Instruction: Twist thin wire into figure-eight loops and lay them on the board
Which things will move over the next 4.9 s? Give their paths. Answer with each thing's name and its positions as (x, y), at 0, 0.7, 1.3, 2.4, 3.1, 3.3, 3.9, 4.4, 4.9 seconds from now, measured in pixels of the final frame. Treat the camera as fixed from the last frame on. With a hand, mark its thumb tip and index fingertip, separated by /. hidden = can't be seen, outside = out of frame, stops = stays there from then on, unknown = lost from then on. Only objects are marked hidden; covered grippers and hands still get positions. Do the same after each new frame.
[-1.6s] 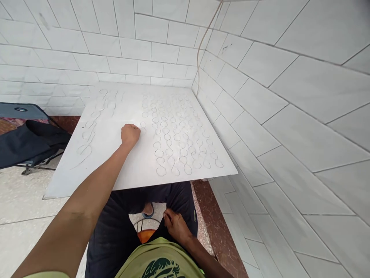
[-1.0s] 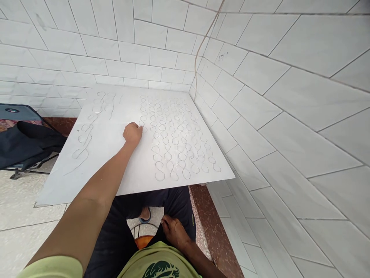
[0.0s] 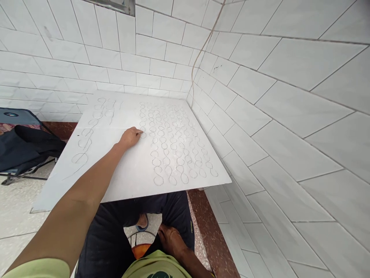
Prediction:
thin looped wire: hidden hidden hidden (121, 159) (134, 188) (138, 198) (134, 206) (139, 208) (141, 211)
left hand: (139, 135)/(143, 134) (112, 169)/(111, 159) (123, 133)/(116, 128) (121, 164)/(124, 165) (126, 198)/(130, 196) (129, 202)/(132, 199) (125, 207)/(128, 203) (133, 211)/(137, 207) (134, 215)/(138, 212)
right hand: (159, 233)/(157, 236) (156, 236)/(155, 241) (159, 236)/(157, 241) (154, 239)/(153, 243) (149, 207)/(139, 214) (145, 213)/(140, 217) (150, 211)/(143, 213) (149, 219)/(144, 208) (152, 211)/(142, 210)

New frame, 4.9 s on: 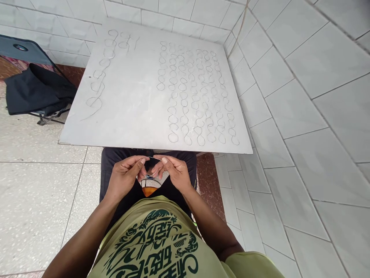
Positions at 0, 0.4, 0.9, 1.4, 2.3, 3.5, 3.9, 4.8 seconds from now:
thin looped wire: (151, 158) (154, 168) (155, 158) (149, 160) (148, 165) (147, 167) (148, 169) (147, 172)
left hand: (145, 160)/(149, 159) (147, 173)/(152, 168) (151, 183)/(158, 169) (150, 178)/(155, 174) (150, 172)/(148, 164) (147, 175)/(147, 170) (147, 175)/(145, 169) (144, 173)/(145, 172)
right hand: (163, 159)/(153, 158) (168, 161)/(150, 169) (168, 154)/(154, 158) (168, 155)/(154, 160) (162, 161)/(150, 165) (160, 163)/(152, 165) (162, 162)/(154, 168) (158, 164)/(151, 173)

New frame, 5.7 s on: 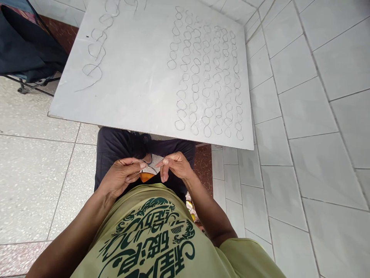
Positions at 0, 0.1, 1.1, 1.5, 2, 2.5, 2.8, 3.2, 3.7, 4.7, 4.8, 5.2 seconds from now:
left hand: (147, 166)/(145, 165) (146, 168)/(144, 167) (141, 168)/(141, 167) (143, 168)/(142, 169) (148, 172)/(147, 174) (146, 165)/(146, 166) (145, 164)/(144, 165) (146, 163)/(145, 165) (148, 165)/(148, 166) (151, 166)/(147, 169) (151, 166)/(148, 169) (151, 166)/(149, 166)
right hand: (162, 160)/(159, 172) (163, 162)/(160, 173) (156, 154)/(153, 154) (155, 155)/(153, 152) (155, 161)/(148, 157) (154, 156)/(149, 153) (154, 156)/(149, 152) (149, 160)/(146, 151) (155, 161)/(146, 150) (153, 162)/(143, 159) (153, 162)/(143, 159) (154, 160)/(145, 155)

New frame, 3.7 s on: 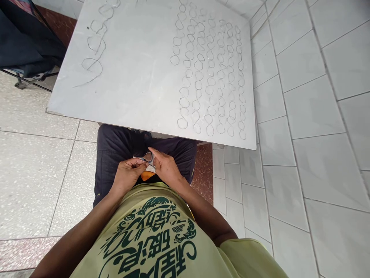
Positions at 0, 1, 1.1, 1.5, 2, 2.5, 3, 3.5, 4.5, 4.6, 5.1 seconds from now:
thin looped wire: (147, 159) (146, 162) (147, 162) (150, 161) (149, 161) (146, 160) (145, 154) (146, 152) (150, 55) (155, 55) (173, 67)
left hand: (150, 164)/(150, 165) (153, 165)/(149, 168) (153, 165)/(149, 168) (153, 165)/(151, 165) (153, 165)/(151, 166) (149, 161)/(147, 164) (147, 157)/(145, 160) (140, 156)/(142, 152) (146, 54)/(148, 60) (150, 57)/(153, 62) (164, 76)/(165, 74)
right hand: (157, 159)/(148, 148) (155, 160)/(145, 157) (154, 161)/(145, 157) (156, 159)/(147, 153) (154, 160)/(146, 155) (150, 158)/(145, 157) (149, 154)/(145, 150) (151, 148)/(151, 155) (165, 160)/(163, 166) stops

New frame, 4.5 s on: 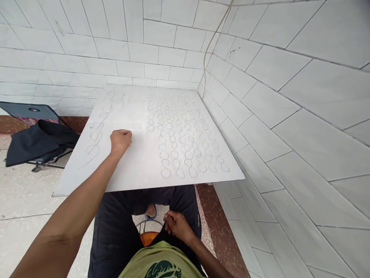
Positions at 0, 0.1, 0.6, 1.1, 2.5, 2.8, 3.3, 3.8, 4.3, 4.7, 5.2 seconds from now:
thin looped wire: (133, 136) (137, 134) (151, 136) (152, 138) stops
thin curled wire: (91, 152) (91, 152) (91, 152) (91, 152) (111, 184) (113, 182) (114, 178) (123, 197) (136, 207) (137, 200) (130, 207)
left hand: (131, 134)/(134, 136) (135, 134)/(137, 136) (147, 142)/(148, 140) (149, 141)/(148, 140) (112, 202)/(114, 184) (104, 203)/(116, 188) (100, 202)/(116, 196) (111, 207)/(116, 202) (127, 210)/(127, 206) (126, 217)/(128, 206) (132, 211)/(134, 211)
right hand: (165, 214)/(164, 222) (167, 216)/(166, 224) (166, 217)/(165, 225) (166, 217)/(165, 224) (159, 222)/(157, 228) (152, 224)/(150, 228) (151, 225)/(149, 230) (152, 217)/(148, 221) (145, 205)/(141, 211) (146, 198)/(142, 204) (138, 207)/(132, 212)

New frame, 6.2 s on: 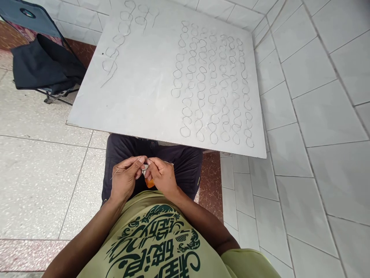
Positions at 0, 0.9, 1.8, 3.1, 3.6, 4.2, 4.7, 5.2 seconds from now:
thin curled wire: (145, 160) (142, 161) (140, 179) (146, 183) (146, 171) (139, 163) (138, 161) (140, 168)
left hand: (144, 160)/(145, 157) (143, 160)/(143, 162) (152, 183)/(152, 187) (154, 196)/(152, 202) (151, 176)/(152, 180) (144, 160)/(146, 163) (136, 160)/(137, 158) (137, 172)/(138, 170)
right hand: (147, 162)/(143, 167) (146, 163)/(144, 167) (142, 175)/(133, 173) (147, 174)/(152, 173) (151, 159)/(147, 162) (146, 168)/(144, 171) (152, 162)/(146, 171) (152, 162)/(151, 173)

